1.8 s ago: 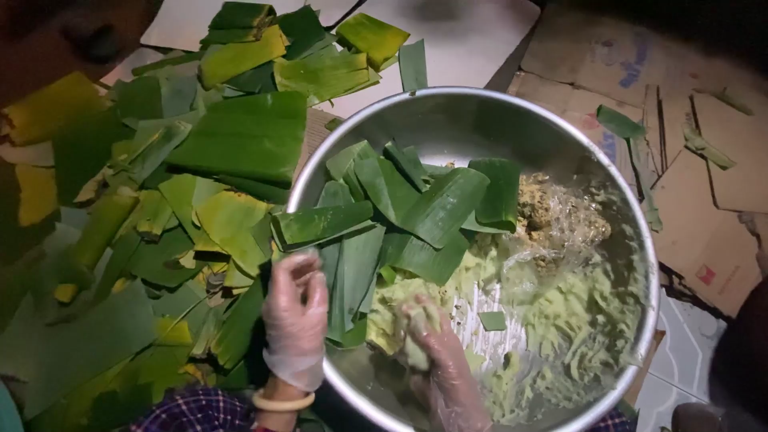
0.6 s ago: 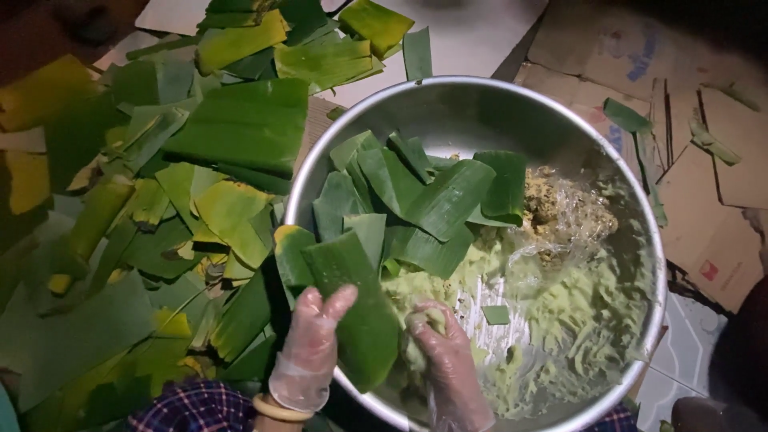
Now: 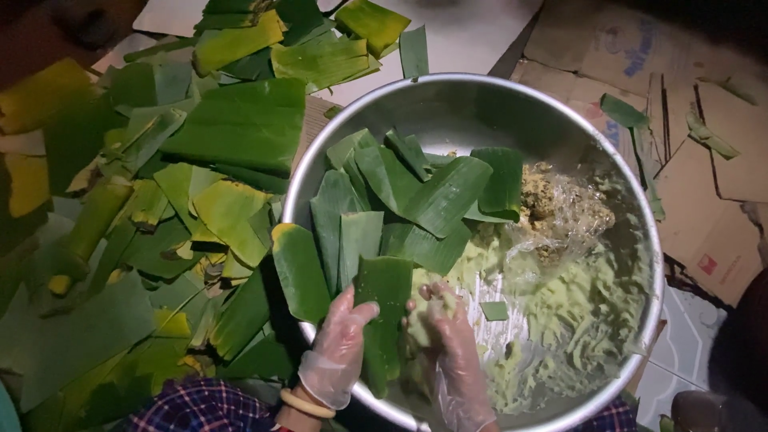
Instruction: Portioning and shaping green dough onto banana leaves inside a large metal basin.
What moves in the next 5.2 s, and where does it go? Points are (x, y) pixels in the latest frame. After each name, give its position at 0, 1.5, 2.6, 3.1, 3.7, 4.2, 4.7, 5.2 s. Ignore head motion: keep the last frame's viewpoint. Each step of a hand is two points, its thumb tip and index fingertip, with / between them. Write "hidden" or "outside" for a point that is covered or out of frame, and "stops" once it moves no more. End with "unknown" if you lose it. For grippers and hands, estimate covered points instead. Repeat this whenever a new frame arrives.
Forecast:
dark green banana leaf piece: (383, 314) (387, 306) (393, 305) (394, 307) (396, 307) (398, 307) (384, 323) (396, 274)
pale green dough portion: (426, 317) (411, 327) (413, 326) (413, 327) (414, 327) (416, 326) (423, 332) (409, 319)
left hand: (367, 318)/(384, 317) (388, 309)/(399, 293) (401, 318)/(411, 299) (402, 320)/(408, 301) (402, 322)/(412, 301) (404, 322)/(408, 297) (363, 331)/(376, 299) (422, 329)/(403, 276)
right hand: (429, 308)/(434, 280) (408, 329)/(405, 298) (400, 336)/(396, 306) (398, 340)/(394, 309) (396, 340)/(393, 311) (398, 333)/(398, 300) (429, 322)/(433, 287) (426, 321)/(434, 273)

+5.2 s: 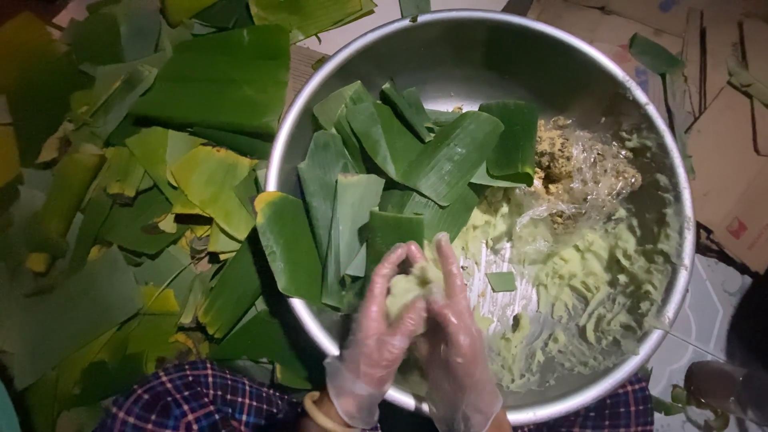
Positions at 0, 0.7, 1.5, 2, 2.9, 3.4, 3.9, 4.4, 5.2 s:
dark green banana leaf piece: (394, 238) (394, 238) (394, 238) (394, 238) (389, 279) (384, 299) (384, 280) (414, 332) (419, 312)
pale green dough portion: (412, 289) (406, 294) (407, 314) (410, 312) (440, 296) (438, 303) (392, 305) (417, 304) (417, 299)
left hand: (424, 302)/(406, 242) (406, 299)/(407, 265) (393, 287)/(428, 265) (379, 274)/(429, 259) (389, 264)/(382, 253) (347, 321)/(374, 275) (367, 318)/(372, 269) (394, 322)/(390, 275) (405, 303)/(417, 288)
right hand: (429, 293)/(439, 239) (414, 318)/(411, 278) (401, 320)/(390, 296) (404, 308)/(397, 277) (430, 294)/(435, 271) (435, 302)/(439, 285) (395, 355)/(403, 281) (428, 313)/(427, 283) (605, 216)/(596, 205)

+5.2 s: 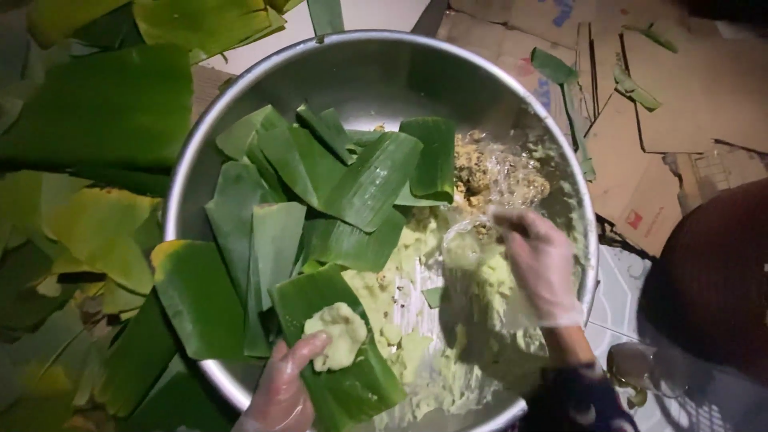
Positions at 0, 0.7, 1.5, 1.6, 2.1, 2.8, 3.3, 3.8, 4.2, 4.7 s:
dark green banana leaf piece: (337, 350) (344, 341) (315, 297) (325, 286) (327, 290) (345, 317) (352, 339) (351, 339) (333, 313) (340, 334)
pale green dough portion: (335, 335) (343, 323) (322, 328) (335, 314) (328, 318) (343, 340) (348, 333) (339, 337) (323, 334) (324, 336)
left hand: (321, 343)/(336, 321) (320, 324)/(300, 335) (312, 342)/(314, 307) (313, 309)/(324, 304) (303, 307)/(319, 291) (319, 303)/(349, 304) (326, 310)/(349, 303) (310, 312)/(339, 302) (294, 304)/(326, 310) (308, 325)/(315, 297)
right hand: (503, 226)/(494, 216) (477, 191)/(470, 186) (330, 341)/(323, 326) (337, 381)/(322, 338) (366, 380)/(325, 334) (336, 346)/(315, 333) (365, 311)/(362, 298) (363, 338)/(344, 317) (326, 377)/(318, 358) (351, 351)/(369, 291)

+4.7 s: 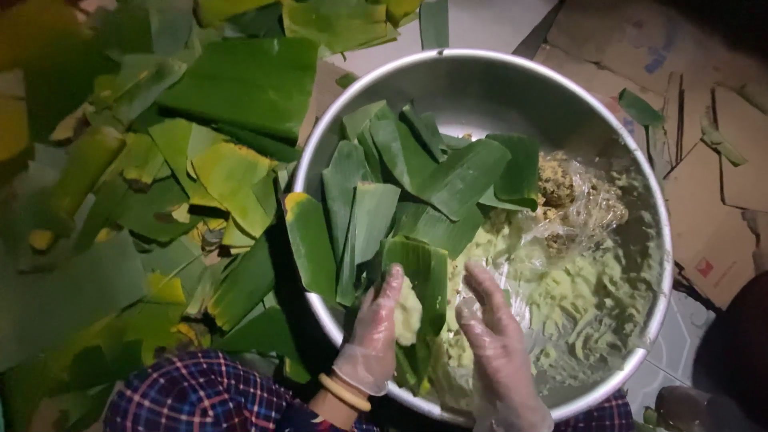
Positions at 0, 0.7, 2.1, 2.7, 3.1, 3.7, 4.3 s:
dark green banana leaf piece: (420, 312) (435, 304) (418, 309) (429, 315) (429, 313) (409, 330) (403, 330)
pale green dough portion: (407, 311) (435, 304) (415, 308) hidden hidden hidden hidden
left hand: (398, 297)/(400, 277) (406, 328)/(418, 314) (398, 321)/(401, 275) (432, 308)/(410, 289) (431, 307)/(430, 312) (410, 295)/(437, 296) (409, 296)/(438, 316)
right hand: (449, 317)/(456, 277) (454, 317)/(458, 315) (430, 326)/(420, 338) (431, 329)/(421, 318) (418, 327)/(414, 306) (424, 324)/(403, 288) (414, 327)/(401, 298)

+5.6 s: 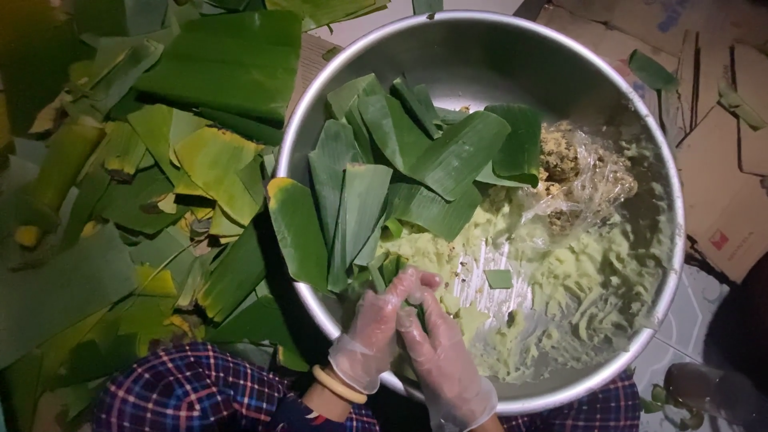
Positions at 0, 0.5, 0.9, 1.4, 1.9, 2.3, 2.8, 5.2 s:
dark green banana leaf piece: (408, 319) (404, 319) (405, 319) (409, 319) (411, 320) (407, 334) (406, 336) (387, 320)
left hand: (413, 281)/(433, 296) (400, 273)/(432, 298) (404, 276)/(435, 286) (413, 304)/(433, 288) (411, 297)/(428, 298) (423, 294)/(438, 288) (406, 280)/(433, 282) (363, 254)/(386, 283)
right hand: (401, 315)/(390, 289) (401, 311)/(386, 322) (399, 319)/(399, 276) (398, 321)/(395, 279) (398, 319)/(391, 284) (412, 311)/(391, 309) (407, 310)/(389, 279) (431, 368)/(418, 362)

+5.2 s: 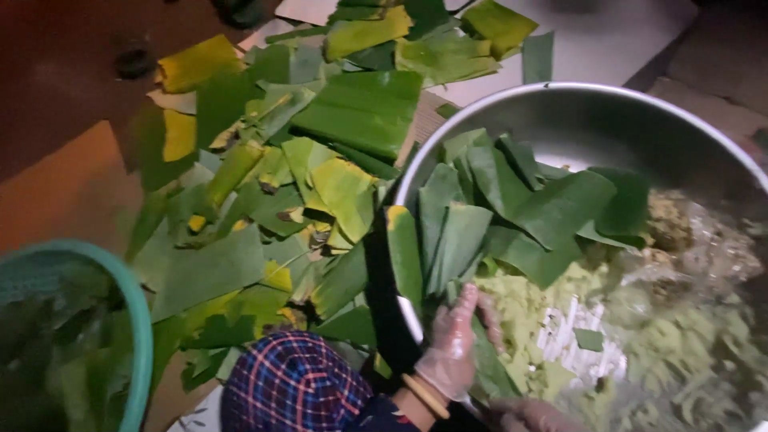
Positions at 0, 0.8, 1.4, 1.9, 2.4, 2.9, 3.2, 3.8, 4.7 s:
pale green dough portion: hidden hidden hidden (522, 416) (497, 328) (512, 341) (485, 328) (497, 332) (503, 331)
left hand: (468, 285)/(488, 318) (251, 297)/(242, 257) (477, 297)/(489, 282) (516, 330)/(529, 316) (513, 315)/(524, 272) (531, 334)/(538, 308) (486, 319)/(490, 298) (492, 321)/(506, 297) (501, 328)/(511, 299)
right hand: (511, 421)/(497, 411) (504, 376)/(501, 330) (489, 383)/(480, 385) (516, 431)/(513, 428) (482, 368)/(491, 305) (518, 337)/(515, 331) (547, 380)/(537, 371) (500, 329)/(493, 346) (509, 352)/(498, 330)

